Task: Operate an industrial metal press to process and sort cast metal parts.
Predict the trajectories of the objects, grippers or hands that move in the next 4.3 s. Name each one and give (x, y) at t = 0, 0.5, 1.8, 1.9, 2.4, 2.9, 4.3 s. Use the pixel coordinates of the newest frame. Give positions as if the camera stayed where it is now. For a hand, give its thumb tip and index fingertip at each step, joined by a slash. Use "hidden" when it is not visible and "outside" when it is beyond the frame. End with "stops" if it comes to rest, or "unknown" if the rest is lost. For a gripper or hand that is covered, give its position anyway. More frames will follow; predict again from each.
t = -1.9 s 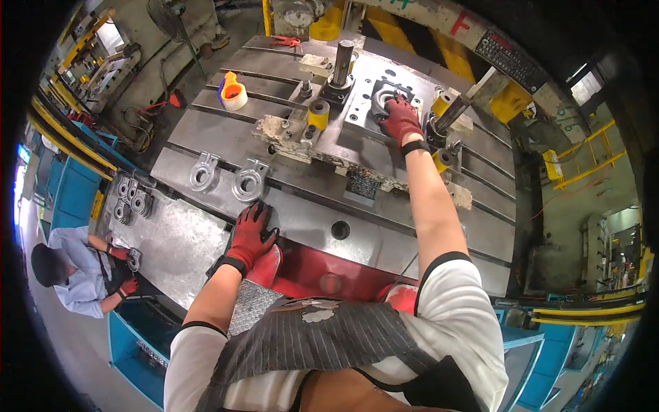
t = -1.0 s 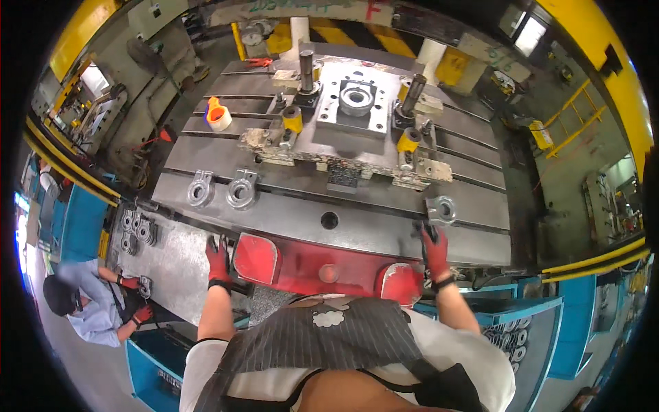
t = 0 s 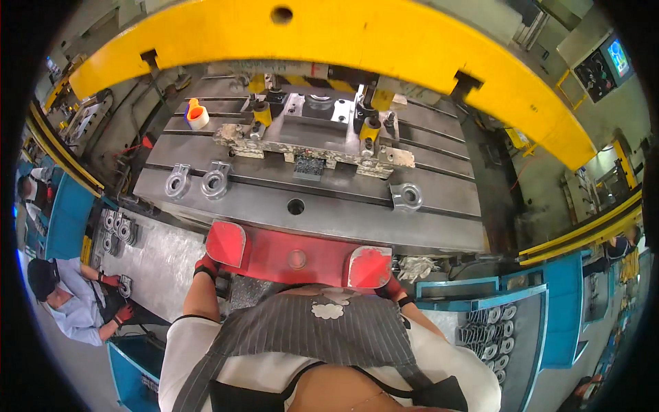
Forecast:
cast metal ring bracket: (319, 100) (319, 100) (326, 85) (324, 78) (241, 121) (202, 179) (190, 176)
cast metal ring bracket: (407, 197) (407, 197) (407, 197) (407, 197) (407, 197) (407, 197) (356, 164)
left hand: (221, 252)/(219, 250) (214, 245)/(213, 239) (340, 99)/(319, 71) (335, 91)/(316, 68) (216, 115)/(241, 106) (211, 193)/(192, 172) (231, 225)/(220, 205)
right hand: (377, 272)/(372, 264) (387, 267)/(386, 258) (385, 238)/(378, 245) (385, 236)/(378, 244) (385, 234)/(378, 240) (385, 234)/(378, 240) (367, 148)/(356, 144)

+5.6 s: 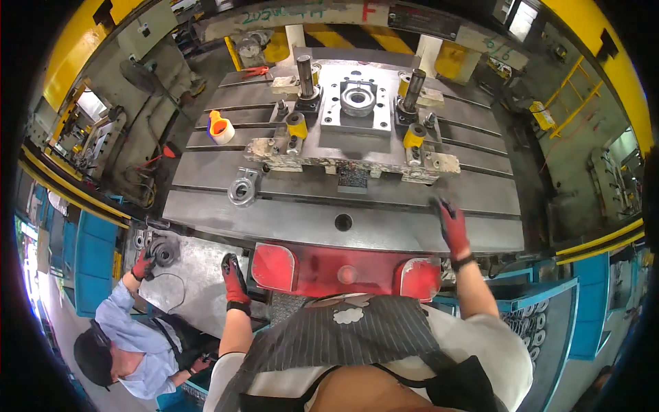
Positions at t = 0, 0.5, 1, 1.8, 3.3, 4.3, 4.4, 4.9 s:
cast metal ring bracket: (357, 99) (357, 99) (357, 99) (357, 99) (266, 150) (210, 204) (209, 205) hidden
left hand: (234, 260)/(234, 253) (265, 276)/(263, 264) (263, 275)/(262, 261) (248, 205)/(250, 195) (233, 141)/(260, 128) (236, 207)/(222, 184) (254, 205)/(245, 184) (245, 211)/(237, 193)
right hand: (439, 207)/(436, 200) (424, 276)/(422, 268) (428, 275)/(421, 266) (447, 252)/(440, 252) (423, 254)/(421, 254) (421, 255)/(430, 248) (423, 254)/(433, 248) (423, 290)/(434, 282)

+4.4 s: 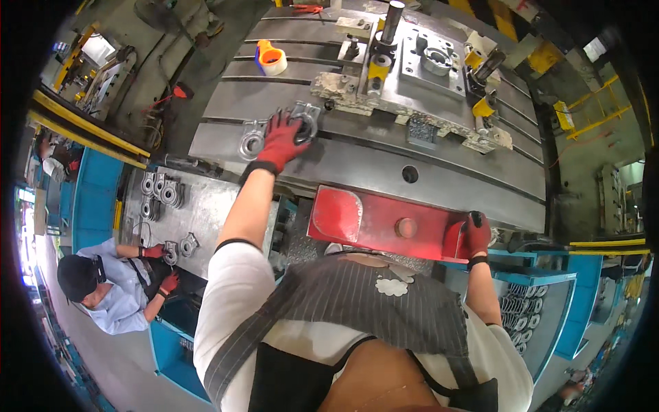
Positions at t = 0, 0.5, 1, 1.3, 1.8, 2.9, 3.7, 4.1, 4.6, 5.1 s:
cast metal ring bracket: (303, 124) (291, 134) (285, 142) stops
stack of cast metal brackets: hidden hidden (518, 302) (518, 302) (518, 302) (514, 301) (498, 303) (497, 310) (508, 329) (520, 300)
left hand: (307, 145)/(298, 121) (294, 151)/(285, 130) (297, 98)/(286, 77) (437, 146)/(436, 114) (562, 290)/(576, 276) (500, 291)/(497, 296) (489, 292)/(491, 294) (491, 294)/(490, 296) (489, 322)/(503, 310) (512, 281)/(515, 283)
right hand: (470, 216)/(477, 212) (472, 250)/(480, 244) (414, 356)/(414, 355) (424, 366)/(419, 367) (423, 361)/(416, 361) (522, 301)/(522, 304) (501, 313)/(504, 307) (505, 321)/(500, 314) (524, 336)/(519, 327) (545, 303)/(540, 294)

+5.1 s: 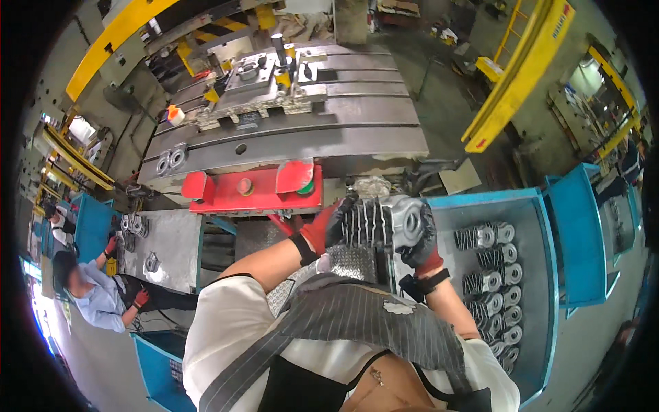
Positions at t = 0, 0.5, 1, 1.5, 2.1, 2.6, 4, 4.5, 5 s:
stack of cast metal brackets: (381, 221) (309, 134) (301, 123) (302, 129) (310, 130) (316, 129) (320, 130) (317, 129) (302, 134)
narrow metal scrap tray: (248, 123) (248, 123) (248, 123) (252, 122) (247, 133) (257, 152) (255, 122) (244, 115) (244, 115)
cast metal ring bracket: hidden hidden hidden hidden hidden hidden hidden (334, 128) (367, 141)
left hand: (351, 200)/(367, 204) (282, 124)/(296, 127) (316, 115)/(311, 98) (261, 131)/(250, 118) (257, 165)/(257, 150) (266, 132)/(264, 122) (256, 125)/(258, 118) (187, 171)/(183, 166) (197, 182)/(192, 175)
right hand: (429, 215)/(410, 205) (322, 123)/(318, 118) (326, 122)/(332, 112) (323, 146)/(331, 117) (336, 146)/(342, 116) (342, 148)/(351, 120) (346, 151)/(355, 122) (349, 153)/(358, 123) (371, 146)/(391, 134)

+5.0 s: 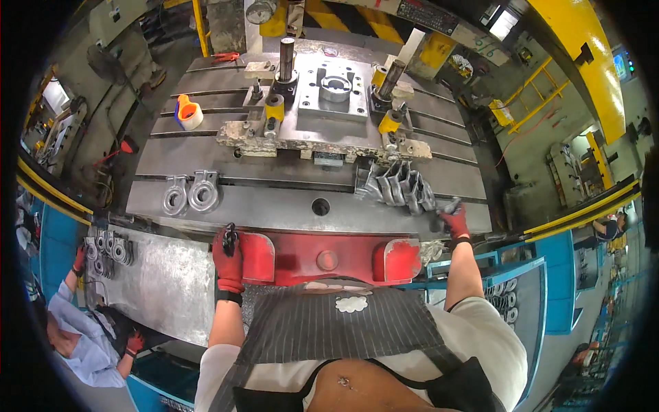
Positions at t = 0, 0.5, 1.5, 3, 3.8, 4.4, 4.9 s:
cast metal ring bracket: (444, 211) (367, 110) (323, 83) (337, 85) (337, 85) (332, 85) (333, 76)
left hand: (234, 243)/(225, 231) (237, 248)/(225, 234) (241, 251)/(231, 238) (225, 282)/(220, 270) (207, 253)/(205, 252) (344, 99)/(318, 73) (342, 85)/(317, 59)
right hand: (436, 210)/(450, 197) (379, 93)/(370, 98) (309, 86)/(322, 74) (394, 263)/(393, 250) (428, 243)/(420, 240) (404, 235)/(395, 239) (399, 237)/(393, 238)

